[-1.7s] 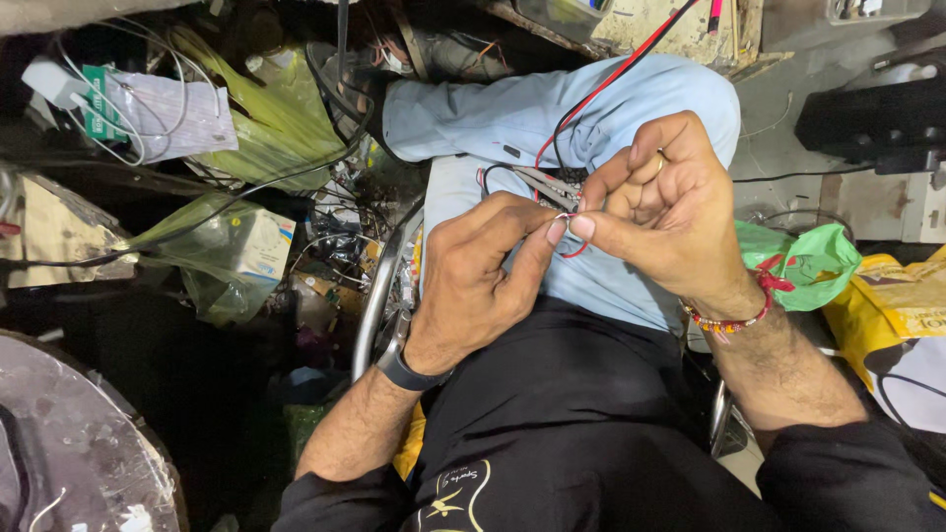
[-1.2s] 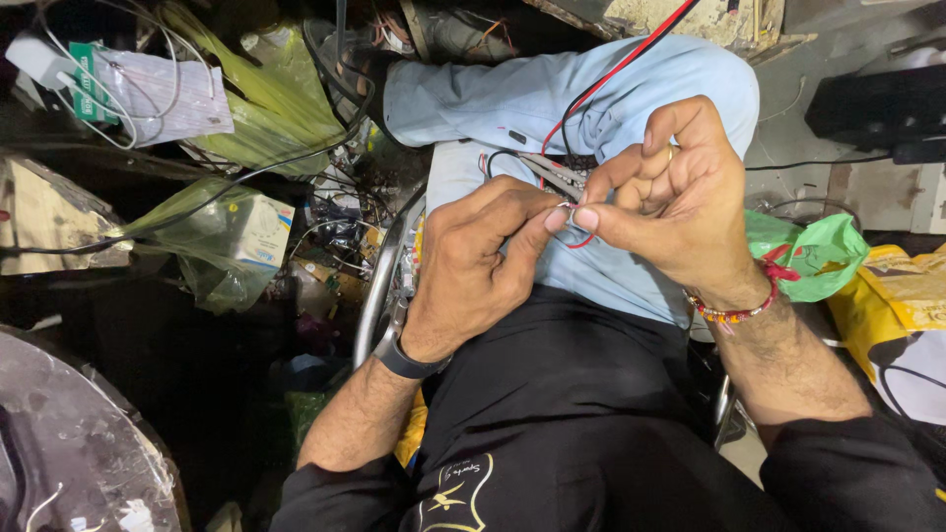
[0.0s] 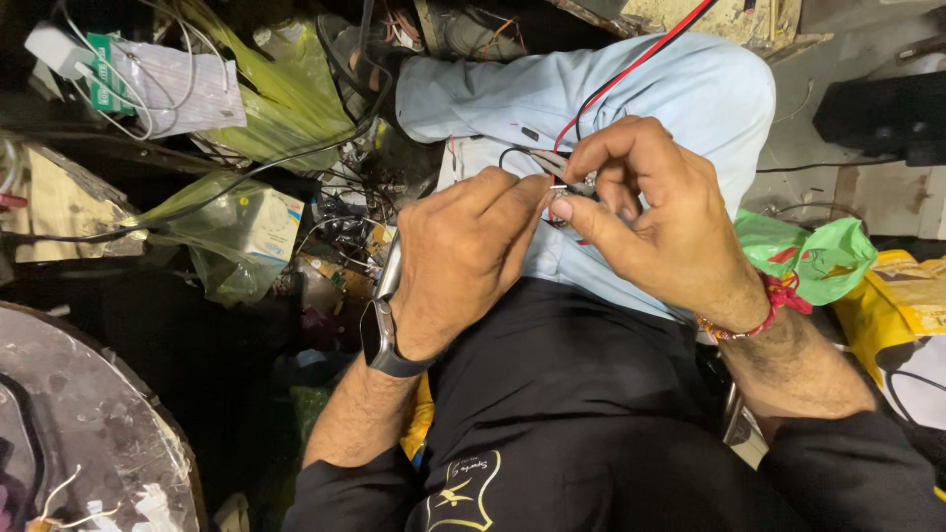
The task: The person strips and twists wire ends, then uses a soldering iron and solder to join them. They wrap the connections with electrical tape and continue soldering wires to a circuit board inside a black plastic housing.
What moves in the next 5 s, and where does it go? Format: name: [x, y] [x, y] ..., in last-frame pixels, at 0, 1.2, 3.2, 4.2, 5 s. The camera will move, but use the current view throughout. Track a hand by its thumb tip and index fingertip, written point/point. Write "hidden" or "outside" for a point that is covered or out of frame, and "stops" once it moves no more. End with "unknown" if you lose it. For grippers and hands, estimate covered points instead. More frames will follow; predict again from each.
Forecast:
short red and white wire pair: [556, 195] [548, 199] outside outside outside
left hand: [539, 208]/[542, 183] [521, 191]/[522, 187] outside outside outside
right hand: [563, 208]/[587, 164] [552, 225]/[606, 173] unknown

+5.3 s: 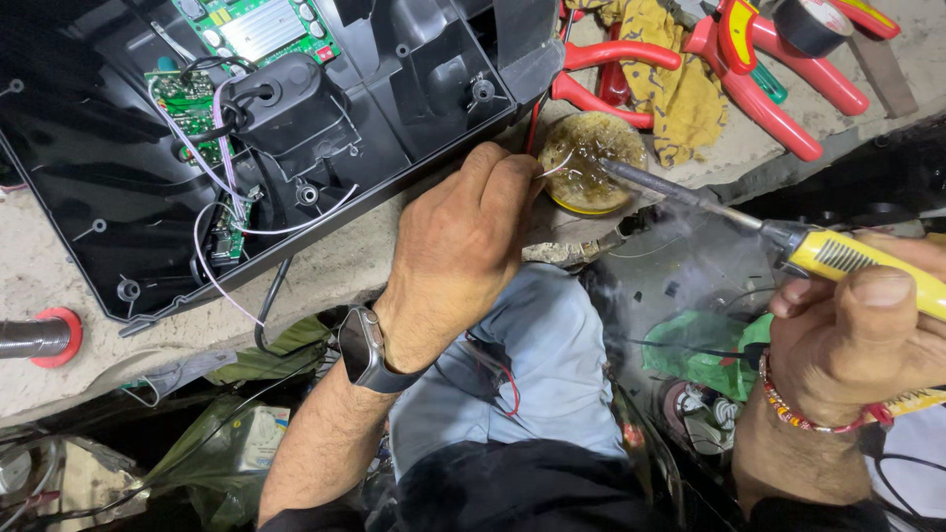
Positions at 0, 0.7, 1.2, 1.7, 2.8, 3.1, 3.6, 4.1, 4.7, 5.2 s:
short red and white wire pair: [547, 173] [557, 183] [565, 180] [565, 179] [477, 304] [220, 403] outside outside [39, 372] [45, 307]
yellow soldering iron: [828, 254] [814, 245] [775, 237] [764, 235] [791, 141] [695, 190] outside [253, 103] [125, 81] outside
left hand: [526, 198]/[534, 167] [545, 194]/[536, 214] [556, 195]/[534, 216] [555, 194]/[536, 215] [467, 325]/[460, 301] [239, 408]/[210, 399] outside outside [55, 372]/[39, 382] [107, 297]/outside
right hand: [886, 291]/[856, 266] [871, 274]/[845, 257] [821, 244]/[787, 235] [806, 239]/[784, 235] [895, 315]/[834, 280] [700, 274]/[667, 248] [222, 130]/outside [306, 220]/[182, 92] [190, 191]/[61, 53] [147, 101]/outside

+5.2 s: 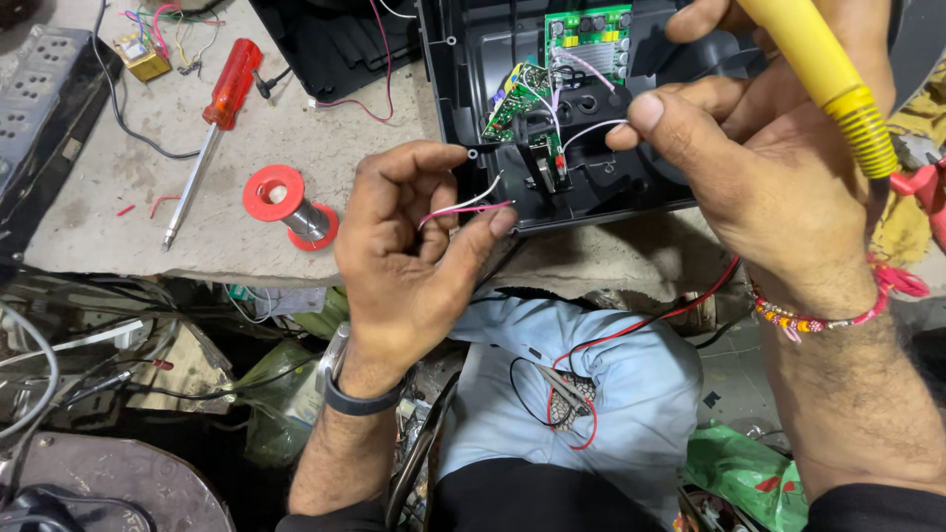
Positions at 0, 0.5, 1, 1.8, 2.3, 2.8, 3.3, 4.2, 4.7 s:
short red and white wire pair: [458, 207] [448, 76] [516, 58] [465, 189] [507, 164] [556, 136] [535, 146] [558, 145] [545, 155]
yellow soldering iron: [791, 27] [793, 144] outside [929, 301] [913, 283] outside [740, 187] [792, 125] [788, 123]
black plastic housing with circuit boards: [618, 106] [618, 106] [627, 112] [633, 142] [636, 137] [640, 117] stops
lilac ribbon cable with white connector: [560, 160] [560, 160] [560, 160] [560, 160] [560, 160] [560, 160] [560, 160] [600, 162] [597, 163]
left hand: [499, 216]/[446, 169] [477, 65]/[466, 59] [518, 58]/[516, 25] [455, 164]/[419, 100] [595, 172]/[580, 166] [551, 138]/[576, 109] [523, 143]/[556, 113] [579, 223]/[589, 121] [577, 170]/[566, 150]
right hand: [653, 99]/outside [679, 225]/[807, 141] [840, 261]/[927, 238] [845, 193]/[834, 166] [825, 182]/[836, 184] [830, 158]/outside [552, 242]/[767, 198] [612, 182]/[818, 134] [609, 185]/[818, 121]

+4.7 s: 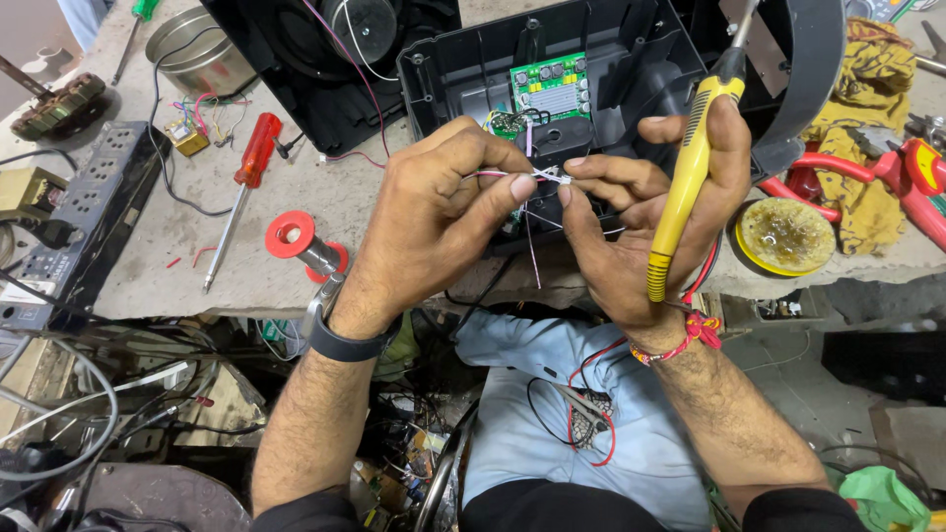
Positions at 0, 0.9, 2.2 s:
short red and white wire pair: [500, 174] [518, 186] [519, 188]
left hand: [528, 184]/[518, 169] [545, 198]/[539, 188] [546, 201]/[540, 177]

